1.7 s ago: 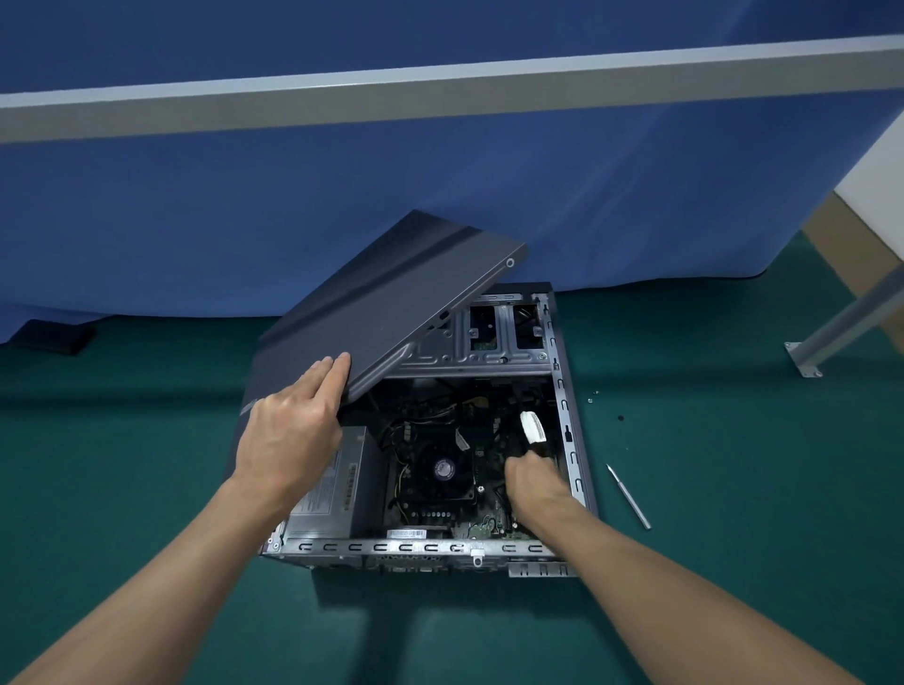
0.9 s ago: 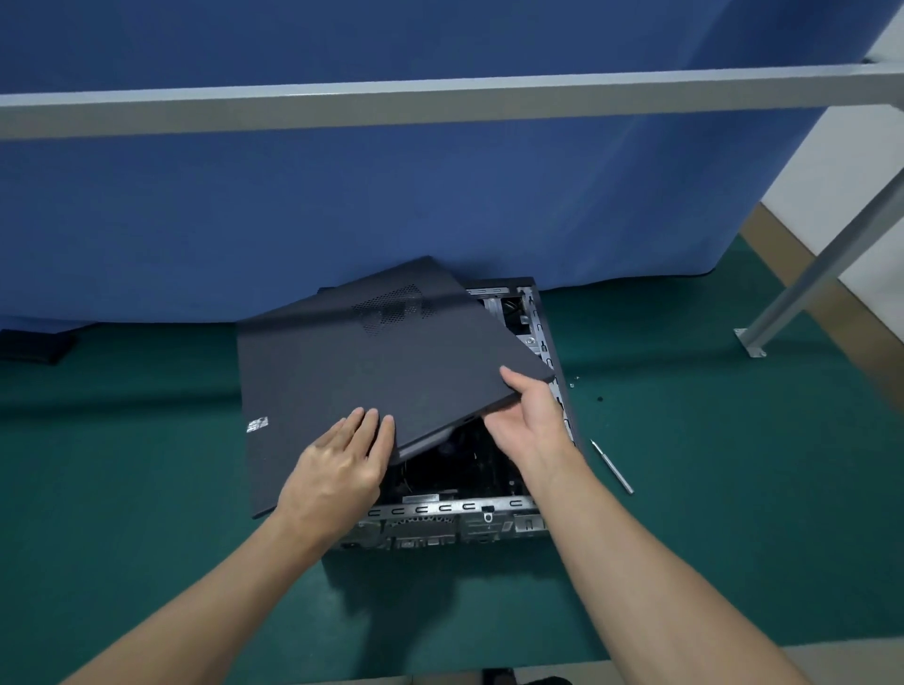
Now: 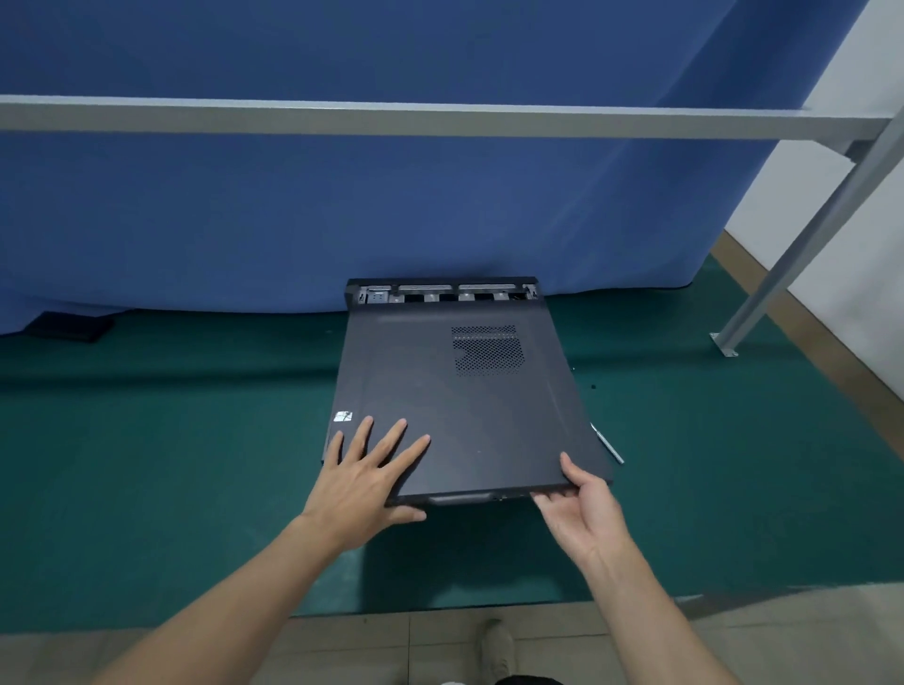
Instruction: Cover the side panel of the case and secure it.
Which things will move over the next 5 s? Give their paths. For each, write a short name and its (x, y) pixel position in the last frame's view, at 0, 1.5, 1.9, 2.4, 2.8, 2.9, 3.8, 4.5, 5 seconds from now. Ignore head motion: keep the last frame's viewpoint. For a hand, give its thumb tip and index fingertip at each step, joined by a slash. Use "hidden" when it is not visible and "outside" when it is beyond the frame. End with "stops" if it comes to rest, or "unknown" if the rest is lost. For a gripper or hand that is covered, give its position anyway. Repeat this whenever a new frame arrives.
dark grey case side panel: (459, 395) (456, 397) (459, 414) (454, 375) (458, 371) (457, 373) (451, 366) stops
left hand: (428, 514)/(426, 431) (404, 380)/(358, 354) (403, 383)/(358, 356) (405, 345)/(364, 323) (410, 338)/(371, 317) (411, 337)/(373, 316) (392, 457)/(339, 414) (364, 459)/(345, 434) (359, 461)/(324, 431)
right hand: (553, 456)/(545, 448) (510, 365)/(536, 340) (512, 378)/(540, 350) (504, 342)/(530, 318) (501, 328)/(522, 307) (499, 328)/(520, 308) (533, 459)/(588, 406) (544, 456)/(582, 404) (558, 455)/(574, 405)

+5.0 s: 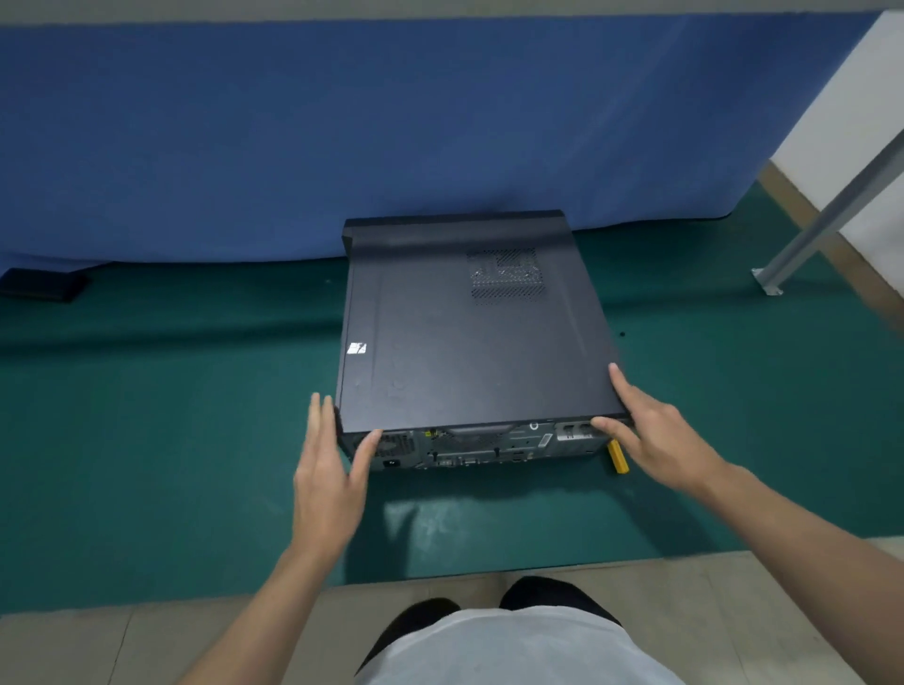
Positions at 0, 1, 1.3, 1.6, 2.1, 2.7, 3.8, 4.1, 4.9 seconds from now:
small silver screw: hidden (596, 320) (594, 322) (599, 312) (645, 346) (626, 436) (614, 421) stops
left hand: (373, 435)/(330, 402) (599, 301)/(570, 272) (600, 301)/(570, 271) (598, 297)/(571, 274) (636, 351)/(644, 344) (614, 442)/(631, 444) (583, 405)/(620, 423) (587, 405)/(621, 424) (615, 408)/(619, 423)
right hand: (595, 420)/(610, 362) (602, 319)/(597, 321) (601, 318)/(596, 324) (605, 313)/(601, 311) (643, 345)/(646, 342) (632, 436)/(630, 438) (622, 421)/(621, 423) (624, 421)/(620, 422) (623, 423)/(629, 428)

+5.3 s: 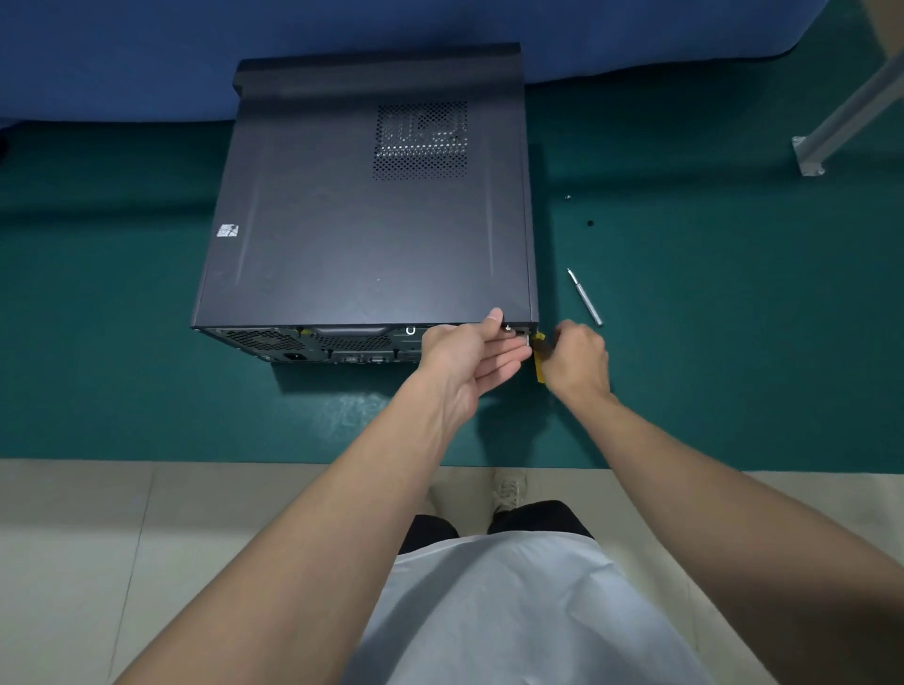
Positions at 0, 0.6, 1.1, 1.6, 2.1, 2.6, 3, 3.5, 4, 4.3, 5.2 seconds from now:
yellow-handled screwdriver: (540, 343) (562, 342) (521, 394) (522, 395) (515, 402) (514, 405) (510, 401) (515, 400) (519, 398) (520, 398) (510, 397)
left hand: (506, 315)/(516, 337) (506, 314)/(516, 337) (508, 316)/(510, 337) (508, 316)/(511, 336) (521, 337)/(525, 340) (518, 330)/(519, 340) (517, 331)/(522, 340) (520, 334)/(521, 341) (519, 334)/(528, 341) (521, 334)/(524, 340) (518, 346)/(527, 345)
right hand: (550, 342)/(556, 343) (560, 351)/(552, 342) (513, 394)/(502, 403) (512, 392)/(499, 397) (502, 392)/(497, 402) (511, 389)/(502, 419) (505, 387)/(498, 414) (503, 392)/(491, 412) (520, 388)/(495, 405) (515, 390)/(500, 406) (508, 389)/(487, 406)

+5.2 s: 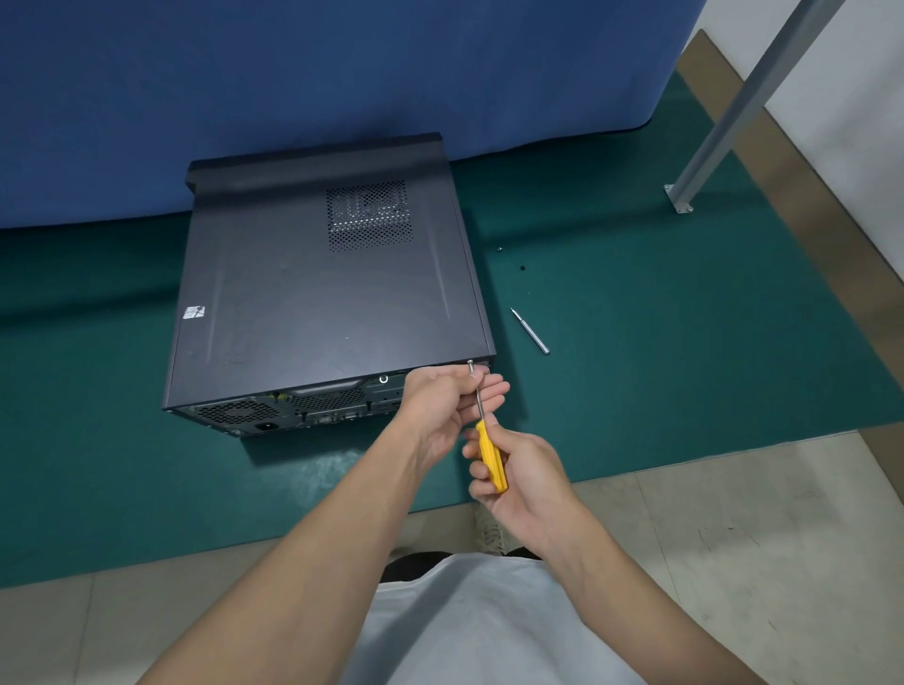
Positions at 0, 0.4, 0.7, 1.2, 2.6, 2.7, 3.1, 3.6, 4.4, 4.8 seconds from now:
yellow-handled screwdriver: (482, 427) (485, 425) (485, 424) (489, 425) (520, 275) (522, 252) (511, 239) (502, 240) (395, 272) (306, 376)
small silver screw: (500, 249) (500, 249) (500, 249) (500, 249) (500, 249) (500, 249) (500, 249) (496, 250) (342, 292) (246, 386)
left hand: (481, 379)/(489, 376) (458, 342)/(485, 372) (457, 345)/(485, 374) (483, 379)/(484, 378) (414, 259)/(382, 240) (417, 257)/(383, 233) (415, 259)/(380, 234) (415, 258)/(382, 232) (345, 283)/(347, 282) (258, 378)/(266, 377)
right hand: (480, 417)/(464, 436) (488, 411)/(469, 440) (479, 409)/(479, 435) (488, 406)/(469, 422) (507, 282)/(511, 278) (508, 259)/(510, 259) (503, 247)/(506, 248) (495, 248)/(499, 250) (348, 292)/(361, 283) (266, 379)/(267, 380)

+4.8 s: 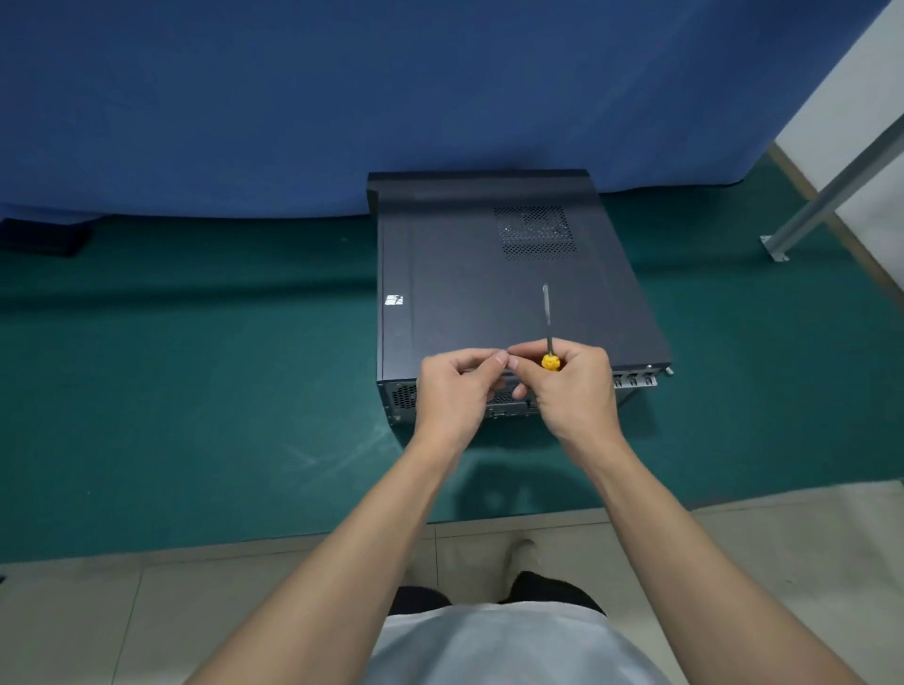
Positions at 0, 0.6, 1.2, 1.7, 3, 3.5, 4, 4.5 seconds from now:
yellow-handled screwdriver: (549, 357) (535, 388) (493, 388) (492, 389) (485, 439) stops
small silver screw: (507, 359) (500, 384) (461, 381) (461, 381) (467, 381) stops
left hand: (504, 355)/(513, 354) (441, 366)/(439, 352) (443, 383)/(455, 394) (457, 373)/(468, 384) (464, 377)/(471, 387) (474, 387)/(477, 392) stops
right hand: (506, 357)/(510, 358) (501, 381)/(501, 382) (466, 380)/(467, 378) (472, 380)/(474, 379) (477, 435)/(466, 459) (478, 434)/(465, 439) (480, 433)/(463, 448) (476, 426)/(463, 447)

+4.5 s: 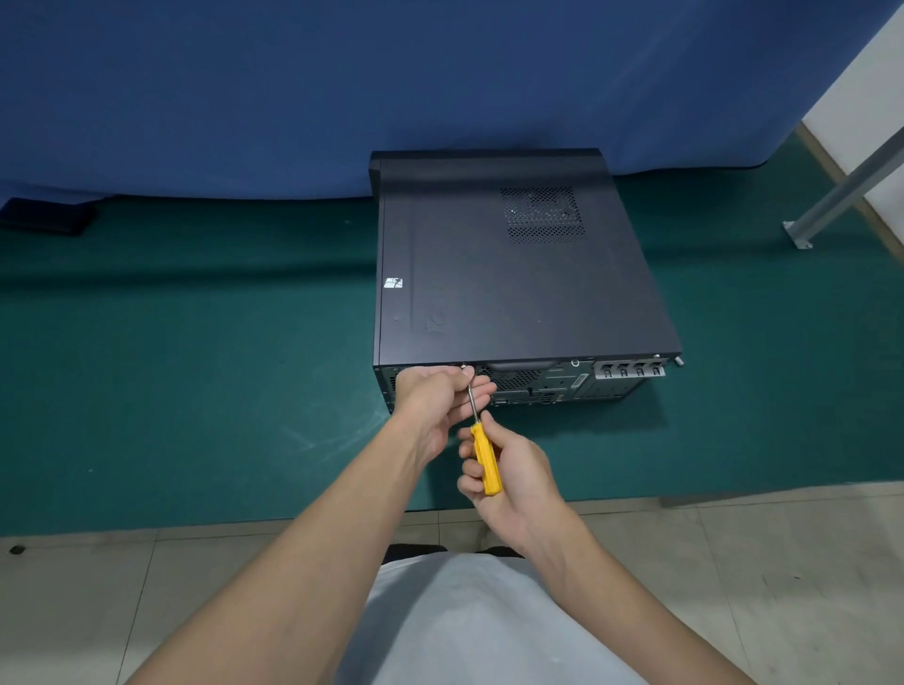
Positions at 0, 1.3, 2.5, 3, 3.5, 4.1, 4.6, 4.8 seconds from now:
left hand: (472, 376)/(474, 376) (473, 375)/(474, 377) (474, 367)/(477, 379) (450, 344)/(474, 377) (461, 357)/(475, 379) (449, 344)/(473, 377) stops
right hand: (473, 414)/(459, 435) (461, 421)/(454, 436) (470, 417)/(462, 454) (475, 410)/(458, 432) (468, 416)/(461, 421) (476, 418)/(474, 455) (479, 418)/(464, 434) (478, 416)/(462, 435)

